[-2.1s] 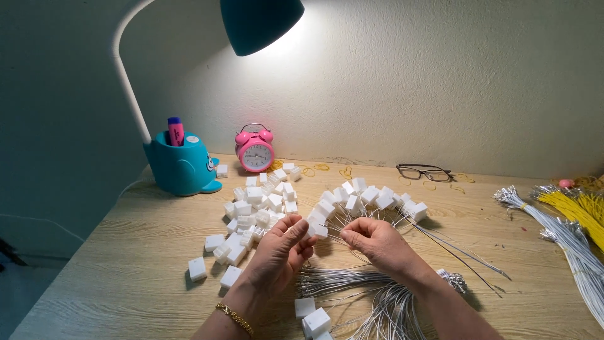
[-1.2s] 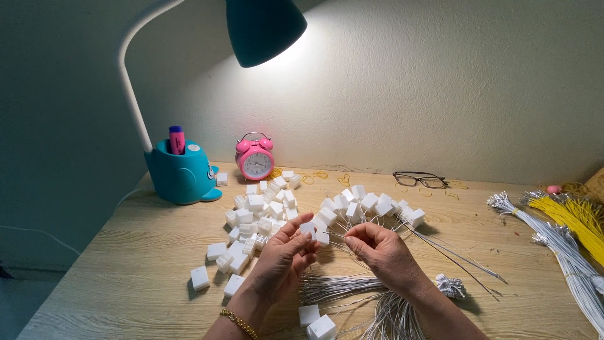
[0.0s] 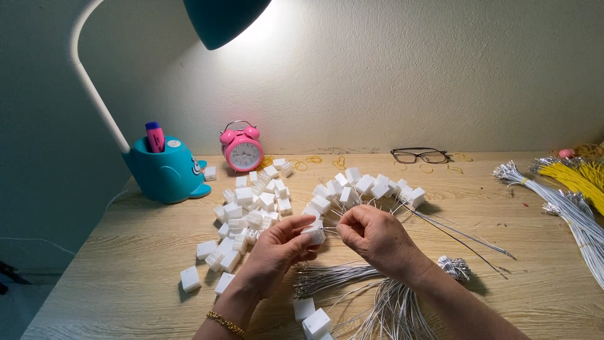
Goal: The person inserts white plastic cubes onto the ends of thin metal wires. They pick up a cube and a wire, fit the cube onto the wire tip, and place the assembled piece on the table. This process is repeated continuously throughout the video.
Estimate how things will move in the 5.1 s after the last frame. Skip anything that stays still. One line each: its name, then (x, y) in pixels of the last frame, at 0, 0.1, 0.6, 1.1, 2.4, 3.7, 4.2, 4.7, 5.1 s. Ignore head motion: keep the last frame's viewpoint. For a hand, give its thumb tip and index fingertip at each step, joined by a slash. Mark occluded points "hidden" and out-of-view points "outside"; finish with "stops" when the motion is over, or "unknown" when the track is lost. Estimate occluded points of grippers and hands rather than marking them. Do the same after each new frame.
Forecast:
thin white wire: hidden hidden hidden hidden (307, 265) (326, 235) (326, 234) (330, 226) (328, 228)
left hand: (312, 237)/(314, 220) (311, 236)/(313, 221) (313, 241)/(316, 225) (318, 242)/(322, 229) (248, 218)/(253, 204) (295, 224)/(309, 228) (316, 233)/(317, 239) (297, 228)/(304, 217) (294, 224)/(299, 215)
right hand: (340, 229)/(345, 235) (339, 230)/(344, 236) (335, 235)/(339, 240) (332, 233)/(336, 239) (318, 266)/(322, 266) (332, 237)/(334, 244) (331, 236)/(332, 239) (336, 228)/(338, 236) (334, 229)/(335, 237)

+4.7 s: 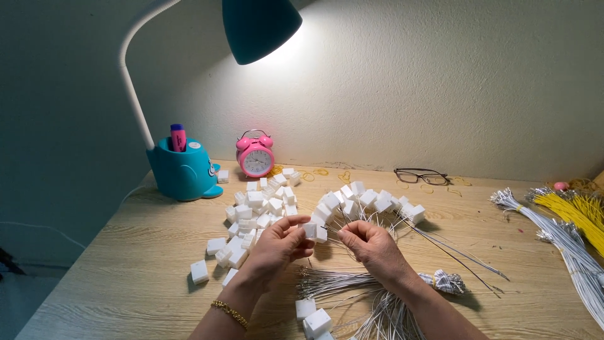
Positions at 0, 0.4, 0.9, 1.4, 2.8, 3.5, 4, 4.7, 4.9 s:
white plastic cube: (309, 231) (306, 226) (303, 223) (297, 221) (314, 226) (318, 228) (319, 230) (311, 224) (310, 224)
left hand: (303, 230)/(310, 221) (300, 226)/(305, 219) (297, 224)/(302, 212) (299, 224)/(300, 205) (312, 231)/(313, 212) (319, 233)/(316, 221) (320, 233)/(316, 222) (310, 227)/(306, 218) (306, 226)/(301, 214)

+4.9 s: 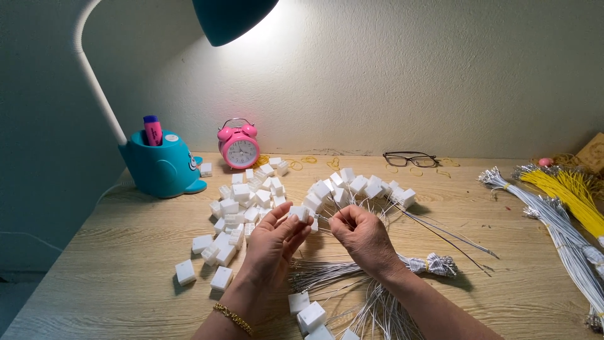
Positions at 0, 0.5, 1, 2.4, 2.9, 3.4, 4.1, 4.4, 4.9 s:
white plastic cube: (299, 215) (307, 217) (311, 221) (313, 220) (314, 220) (312, 219) (324, 215) (320, 215) (317, 210)
thin white wire: (324, 218) (324, 219) (324, 220) (326, 219) (326, 219) (325, 218) (339, 214) (333, 212) (329, 213)
left hand: (296, 218)/(290, 205) (305, 221)/(303, 208) (310, 225)/(307, 210) (312, 223)/(308, 210) (313, 224)/(309, 210) (311, 223)/(305, 211) (322, 220)/(319, 204) (319, 221)/(313, 203) (316, 213)/(312, 202)
right hand: (332, 223)/(336, 230) (330, 222)/(335, 231) (329, 220)/(331, 232) (328, 221)/(329, 230) (329, 221)/(330, 230) (328, 221)/(329, 226) (341, 218)/(341, 218) (336, 218)/(334, 220) (330, 218)/(332, 225)

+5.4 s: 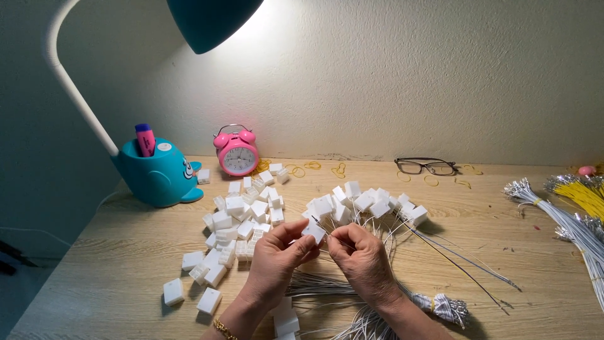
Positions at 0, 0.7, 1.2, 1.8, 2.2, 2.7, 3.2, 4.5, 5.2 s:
white plastic cube: (314, 233) (317, 235) (317, 235) (323, 229) (336, 201) hidden hidden hidden hidden
thin white wire: (327, 234) (331, 235) (330, 235) (337, 231) (337, 218) hidden hidden hidden hidden
thin white wire: hidden hidden hidden hidden hidden (319, 245) (308, 258) (312, 243) (318, 231)
left hand: (312, 240)/(309, 224) (314, 238)/(313, 223) (315, 240)/(313, 224) (321, 236)/(319, 216) (340, 205)/(345, 192) (267, 254)/(277, 243) (263, 269)/(266, 252) (265, 230)/(262, 239) (282, 217)/(277, 207)
right hand: (331, 241)/(332, 249) (333, 240)/(335, 246) (333, 240)/(335, 247) (339, 235)/(338, 238) (340, 238)/(334, 225) (321, 243)/(320, 241) (313, 263)/(315, 262) (319, 251)/(316, 246) (327, 242)/(324, 239)

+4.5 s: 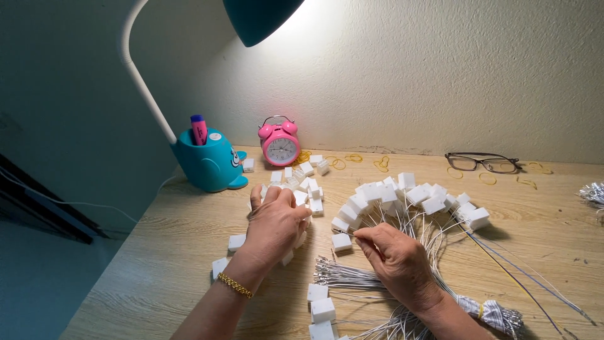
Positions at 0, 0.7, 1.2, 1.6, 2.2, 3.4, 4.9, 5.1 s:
white plastic cube: hidden (318, 202) (338, 204) (340, 216) (347, 221) (350, 228) (354, 230) (350, 226)
thin white wire: (351, 233) (357, 222) (368, 220) (371, 217) (368, 223) stops
left hand: (305, 218)/(301, 227) (322, 206)/(317, 196) (332, 212)/(338, 196) (337, 222)/(336, 197) (339, 221)/(350, 212) (345, 227)/(353, 217) (348, 226)/(357, 217) (344, 223)/(352, 212)
right hand: (358, 241)/(356, 236) (366, 233)/(363, 230) (376, 226)/(373, 225) (379, 223)/(378, 224) (377, 227)/(377, 229) (379, 229)/(375, 233) (368, 230)/(369, 229) (373, 229)/(373, 233)

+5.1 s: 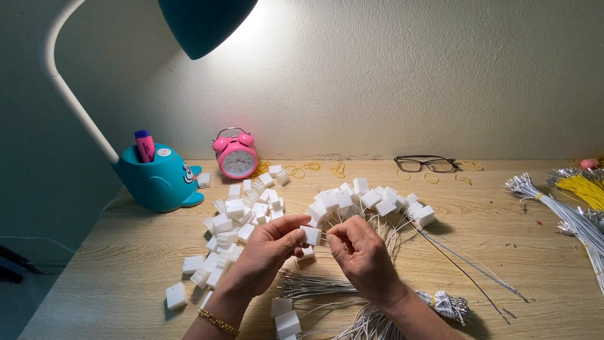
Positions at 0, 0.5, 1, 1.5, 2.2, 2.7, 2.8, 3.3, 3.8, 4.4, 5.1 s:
white plastic cube: (310, 235) (313, 238) (320, 224) hidden hidden hidden hidden hidden hidden hidden hidden
thin white wire: (324, 233) (325, 236) (336, 230) hidden hidden hidden hidden hidden hidden hidden hidden
thin white wire: hidden hidden hidden hidden hidden (308, 280) (309, 280) (308, 276) (302, 275) (305, 257) (305, 256)
left hand: (303, 233)/(311, 221) (307, 235)/(316, 227) (299, 226)/(304, 213) (248, 257)/(252, 243) (278, 261)/(276, 256) (295, 269)/(299, 276) (295, 271)/(295, 276) (285, 271)/(289, 275) (282, 286)/(286, 294) (263, 245)/(271, 245) (249, 258)/(255, 258)
right hand: (331, 236)/(331, 240) (334, 236)/(332, 241) (340, 227)/(341, 231) (344, 230)/(340, 217) (321, 279)/(329, 282) (319, 287)/(322, 288) (320, 288)/(322, 288) (320, 271)/(323, 274) (311, 275)/(319, 279) (323, 267)/(320, 273) (319, 261)/(314, 262)

